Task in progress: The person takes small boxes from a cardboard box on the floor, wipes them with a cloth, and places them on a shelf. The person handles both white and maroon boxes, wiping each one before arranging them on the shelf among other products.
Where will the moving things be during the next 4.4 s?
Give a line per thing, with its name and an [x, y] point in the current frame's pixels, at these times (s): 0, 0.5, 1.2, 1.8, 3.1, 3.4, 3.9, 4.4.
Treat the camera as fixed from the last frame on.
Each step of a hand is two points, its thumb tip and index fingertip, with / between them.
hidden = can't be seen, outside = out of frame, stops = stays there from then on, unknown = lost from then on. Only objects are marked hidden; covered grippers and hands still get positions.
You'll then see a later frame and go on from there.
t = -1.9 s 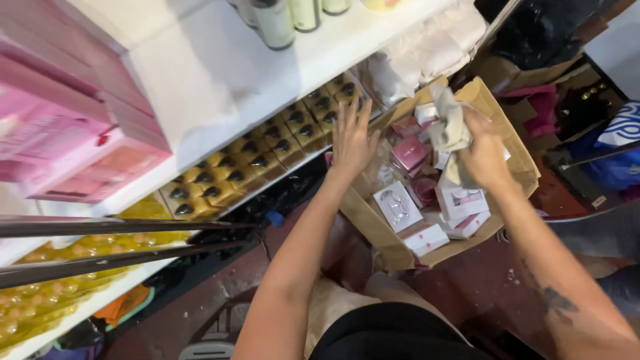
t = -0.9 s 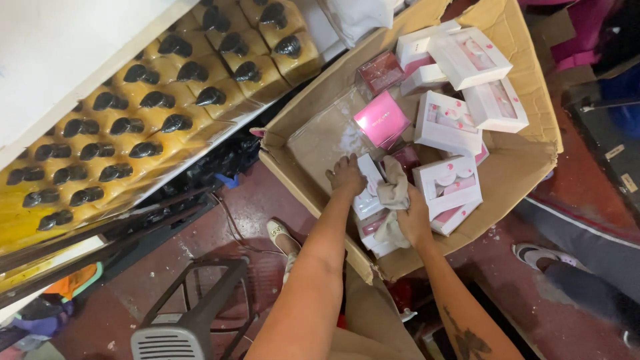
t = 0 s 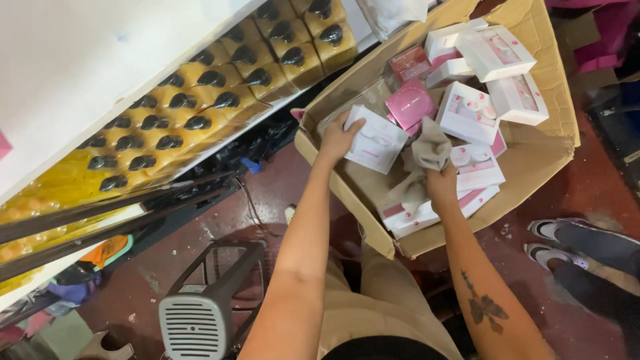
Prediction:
beige wiping cloth: [427, 155] [378, 144] [383, 130] [354, 136] [412, 134] [242, 218] [338, 139] [199, 233]
white facial set box with pink lettering: [375, 140] [351, 148] [337, 159] [316, 178] [316, 206] [338, 187] [286, 195] [314, 169]
left hand: [363, 121]/[355, 111] [332, 131]/[337, 130] [294, 141]/[307, 135] [275, 160]/[291, 150] [265, 212]/[269, 166] [255, 189]/[286, 169] [208, 184]/[258, 165] [229, 182]/[259, 160]
right hand: [427, 164]/[427, 153] [380, 165]/[394, 132] [381, 144]/[393, 109] [354, 151]/[362, 108] [457, 101]/[416, 83] [249, 239]/[254, 192] [351, 165]/[354, 143] [237, 266]/[187, 218]

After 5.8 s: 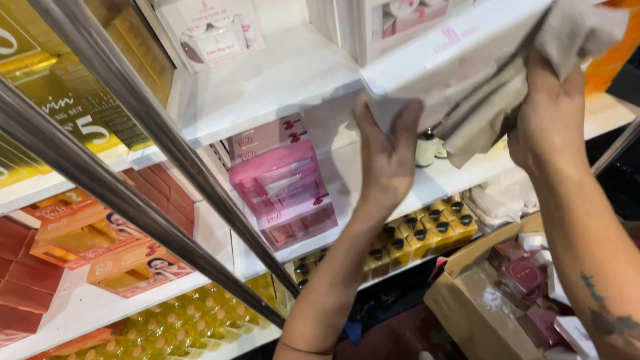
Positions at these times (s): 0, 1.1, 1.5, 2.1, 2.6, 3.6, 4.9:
beige wiping cloth: [535, 70] outside outside [297, 1] [263, 32] [259, 30] [265, 76]
white facial set box with pink lettering: [450, 70] outside outside [181, 7] [204, 29] [198, 34] [190, 43]
left hand: [409, 109]/[383, 91] outside outside outside/[126, 10] [179, 32]/[138, 33] [182, 58]/[132, 33] [248, 94]/[238, 92]
right hand: [542, 45]/[531, 30] outside unknown

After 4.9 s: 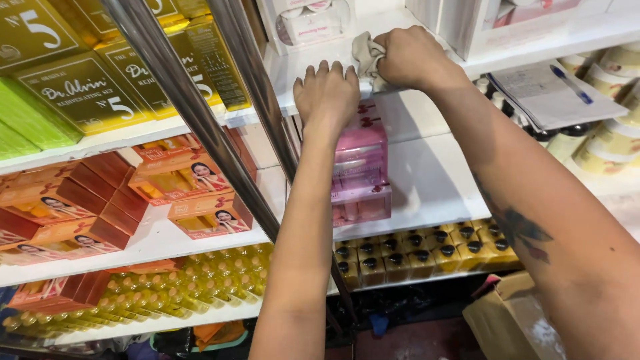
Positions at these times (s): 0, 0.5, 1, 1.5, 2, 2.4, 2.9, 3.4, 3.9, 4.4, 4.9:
beige wiping cloth: [367, 58] [502, 195] outside outside outside outside [632, 335] [534, 286] [505, 289] [578, 303] [604, 282]
white window box with pink dots: outside outside outside outside outside [580, 359] [560, 309] [509, 300] [545, 298] [522, 290] [532, 303]
left hand: [349, 73]/[339, 70] [468, 186]/[466, 152] [577, 305]/[574, 268] [606, 349]/[587, 318] outside [568, 344]/[557, 336] [541, 288]/[542, 294] [502, 281]/[506, 279] [497, 282]/[502, 282] [496, 273]/[504, 276] [507, 291]/[523, 294]
right hand: [386, 61]/[376, 52] [517, 224]/[513, 194] outside outside outside outside [632, 345]/[631, 329] [536, 309]/[543, 279] [516, 307]/[525, 279] [571, 287]/[568, 280] [629, 276]/[605, 264]

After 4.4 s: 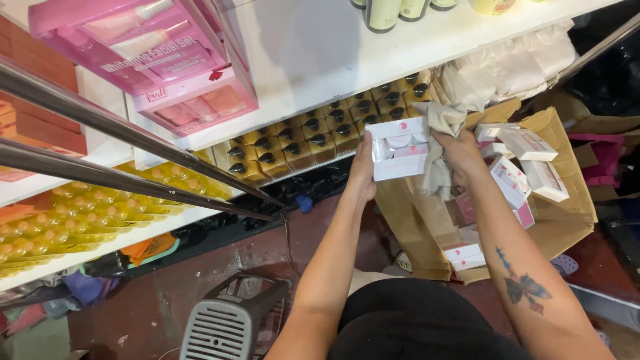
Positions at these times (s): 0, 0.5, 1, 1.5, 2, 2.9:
beige wiping cloth: [440, 145] [458, 115] [360, 157] [378, 138] [389, 170] outside
white window box with pink dots: [400, 148] [405, 158] [413, 145] [370, 165] [361, 154] [334, 10]
left hand: [366, 134]/[379, 137] [374, 149]/[391, 149] [354, 144]/[372, 140] [340, 141]/[365, 145] [326, 138]/[358, 142] [292, 7]/outside
right hand: [434, 130]/[433, 125] [477, 102]/[460, 96] [357, 176]/[358, 138] [381, 156]/[388, 127] [409, 183]/[380, 165] outside

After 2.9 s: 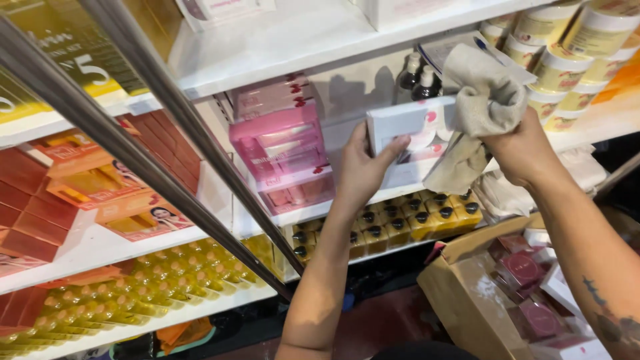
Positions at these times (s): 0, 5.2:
beige wiping cloth: [478, 110] [535, 42]
left hand: [403, 139]/[392, 125] [410, 52]/[396, 6]
right hand: [471, 116]/[474, 99] outside

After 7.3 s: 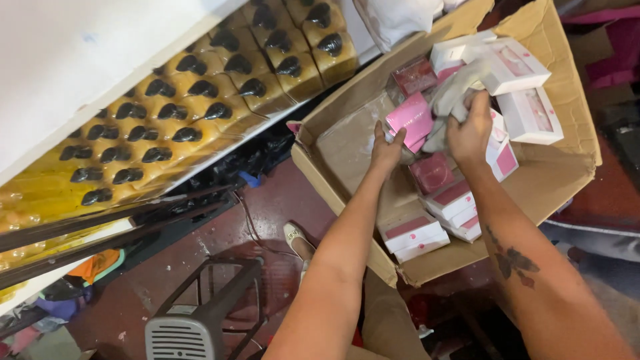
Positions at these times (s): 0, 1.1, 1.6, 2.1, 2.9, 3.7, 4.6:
beige wiping cloth: [455, 100] [419, 152] [330, 178] [309, 219] [360, 261] [268, 232] [279, 232]
small shiny maroon-pink box: [410, 121] [394, 146] [341, 215] [280, 212] [280, 260] [258, 324] [258, 257]
left hand: [406, 130]/[377, 121] [391, 143]/[379, 139] [332, 190]/[334, 175] [287, 201]/[304, 192] [251, 247]/[275, 214] [332, 299]/[264, 243] [283, 230]/[286, 204]
right hand: [449, 119]/[464, 103] [418, 162]/[430, 149] [332, 200]/[338, 168] [312, 257]/[315, 223] [363, 234]/[341, 225] [254, 243]/[275, 197] [283, 264]/[292, 200]

